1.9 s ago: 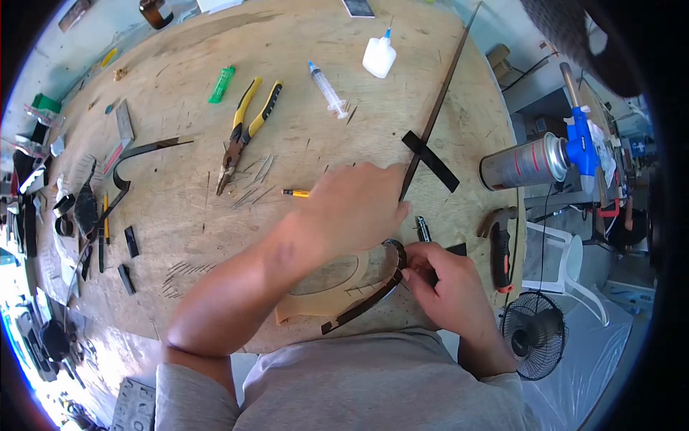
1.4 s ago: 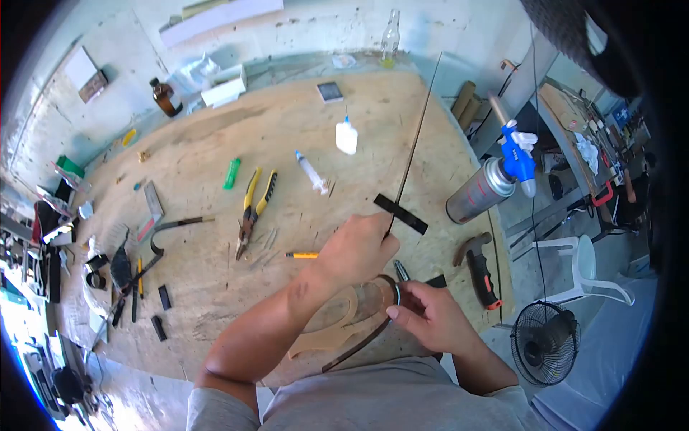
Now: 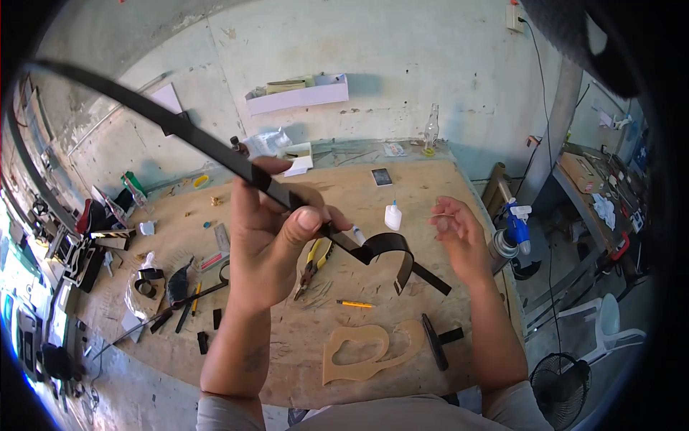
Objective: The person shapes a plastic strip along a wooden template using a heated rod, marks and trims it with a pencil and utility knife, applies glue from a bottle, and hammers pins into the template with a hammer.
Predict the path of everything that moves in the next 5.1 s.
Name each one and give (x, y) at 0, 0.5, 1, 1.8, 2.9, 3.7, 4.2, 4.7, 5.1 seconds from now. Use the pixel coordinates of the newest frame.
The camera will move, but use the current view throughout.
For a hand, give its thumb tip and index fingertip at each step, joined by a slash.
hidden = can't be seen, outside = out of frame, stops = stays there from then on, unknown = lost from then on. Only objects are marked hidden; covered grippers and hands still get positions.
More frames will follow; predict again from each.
long black plastic strip with curved end: (264, 183) (220, 288) (228, 307) (212, 321) (227, 329) (224, 329) (221, 323) stops
white glue bottle with blue nozzle: (393, 217) (393, 217) (377, 225) (373, 244) (342, 314) (351, 308) (345, 317) stops
left hand: (311, 214)/(284, 157) (275, 289)/(232, 265) (267, 299)/(231, 282) (242, 315)/(208, 304) (264, 324)/(217, 300) (261, 324)/(214, 301) (252, 320)/(207, 301) stops
right hand: (428, 232)/(437, 201) (390, 233)/(404, 213) (380, 233)/(384, 211) (370, 250)/(377, 245) (335, 325)/(352, 310) (342, 321)/(360, 304) (340, 328)/(357, 313) (336, 328)/(352, 312) (336, 328)/(351, 311)

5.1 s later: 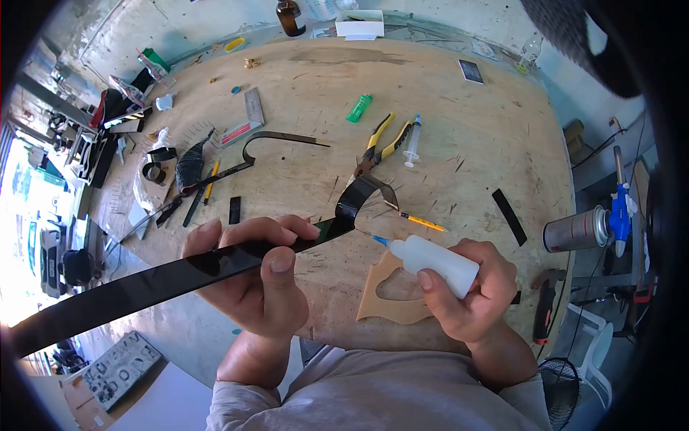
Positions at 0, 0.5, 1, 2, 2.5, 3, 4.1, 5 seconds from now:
long black plastic strip with curved end: (224, 262) (224, 263) (227, 269) (98, 275) (102, 298) (115, 263) (185, 218) (186, 206)
white glue bottle with blue nozzle: (436, 265) (437, 265) (459, 263) (514, 218) (492, 234) (492, 203) (493, 162) (487, 168)
left hand: (278, 256)/(193, 216) (279, 262)/(202, 212) (290, 269)/(206, 211) (95, 292)/(113, 237) (81, 325)/(129, 293) (98, 269)/(114, 242) (201, 206)/(195, 198) (208, 196)/(202, 186)
right hand: (417, 278)/(446, 256) (418, 280)/(447, 257) (437, 280)/(465, 254) (500, 231)/(511, 206) (484, 264)/(486, 223) (486, 228)/(490, 194) (490, 168)/(495, 162) (483, 174)/(488, 167)

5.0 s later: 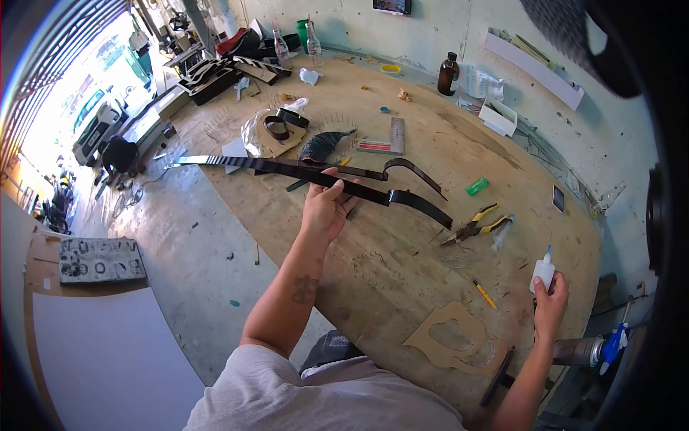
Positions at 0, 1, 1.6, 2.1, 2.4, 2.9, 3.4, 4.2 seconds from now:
long black plastic strip with curved end: (310, 176) (314, 184) (314, 186) (341, 187) stops
white glue bottle with blue nozzle: (543, 276) (550, 269) (553, 263) (563, 255) stops
left hand: (339, 181)/(335, 170) (344, 184)/(346, 188) (349, 186)/(341, 203) (364, 200)/(357, 212) (381, 231)/(378, 231) (410, 259)/(408, 248) (426, 333)/(430, 321) (433, 321)/(436, 308)
right hand: (539, 278)/(543, 275) (546, 274)/(553, 268) (550, 267)/(558, 263) (558, 258)/(566, 255) (555, 260)/(565, 257) (594, 358)/(606, 329) unknown

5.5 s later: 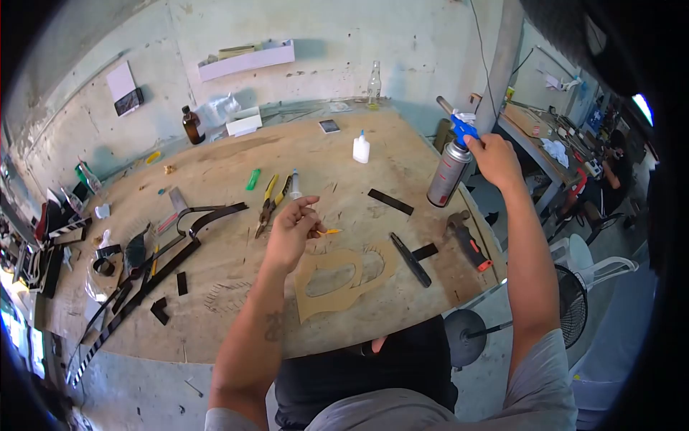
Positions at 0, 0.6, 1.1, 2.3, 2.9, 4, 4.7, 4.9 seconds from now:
gas canister torch with blue head: (450, 169) (444, 155) (432, 152) stops
claw hammer with black and orange handle: (467, 239) (467, 239) (467, 239) (409, 200) (359, 202) (353, 212) (352, 218) (355, 200)
short yellow pencil: (331, 232) (327, 220) (306, 201) stops
left hand: (314, 215)/(315, 201) (319, 221)/(316, 212) (313, 233)/(312, 226) (311, 234)/(307, 231) stops
right hand: (465, 138)/(480, 152) (435, 156)/(451, 144) (424, 155)/(441, 143) (411, 220)/(411, 208) (364, 219)/(359, 208) (361, 222)/(354, 207) (359, 222)/(352, 208) (361, 216)/(353, 206)

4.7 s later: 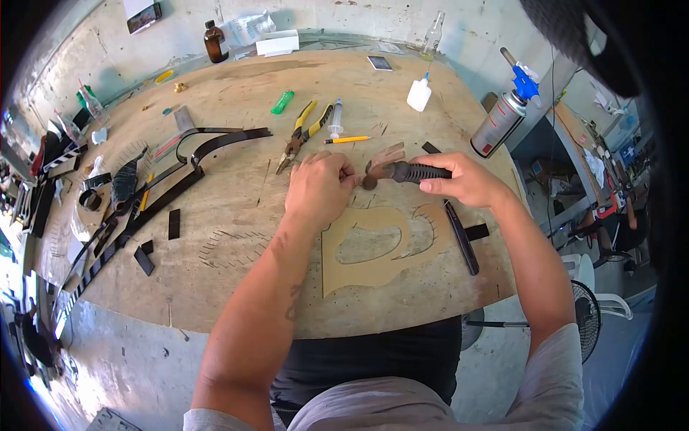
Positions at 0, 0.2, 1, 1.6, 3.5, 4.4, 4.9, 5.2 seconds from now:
claw hammer with black and orange handle: (407, 171) (417, 150) (486, 155) (490, 162) (534, 250) (511, 254) (508, 258) (507, 263)
thin metal pin: (358, 179) hidden hidden hidden hidden hidden (417, 198) (416, 200)
left hand: (353, 180)/(344, 174) (352, 181)/(343, 174) (245, 131)/(250, 128) unknown
right hand: (421, 179)/(410, 159) (426, 173)/(414, 157) (480, 171)/(487, 156) (484, 170)/(494, 153) (515, 270)/(528, 253) (500, 265)/(514, 246) (495, 266)/(508, 249) (491, 268)/(505, 251)

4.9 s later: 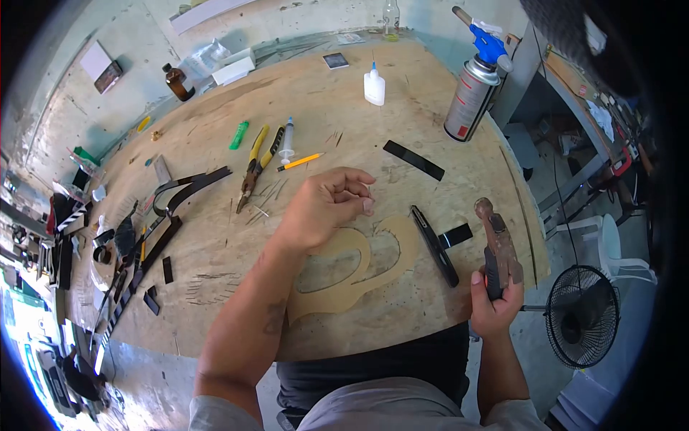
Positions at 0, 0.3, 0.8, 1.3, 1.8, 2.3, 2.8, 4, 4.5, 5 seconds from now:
claw hammer with black and orange handle: (496, 262) (495, 266) (497, 266) (494, 264) (490, 242) (429, 191) (427, 196) (410, 211) (441, 201) (417, 211)
thin metal pin: (371, 214) (370, 217) (374, 226) stops
left hand: (367, 205)/(369, 187) (365, 206)/(364, 188) (368, 221)/(372, 214) (367, 222)/(373, 215) (369, 220)/(373, 214) (368, 220)/(372, 199) (369, 219)/(372, 195) (369, 219)/(372, 195) (368, 219)/(370, 194) (358, 221)/(377, 188)
right hand: (476, 276)/(493, 254) (473, 278)/(490, 255) (471, 279)/(490, 256) (469, 276)/(489, 253) (470, 268)/(479, 245) (446, 237)/(445, 185) (438, 237)/(431, 200) (441, 238)/(433, 208) (455, 240)/(446, 208) (444, 239)/(437, 208)

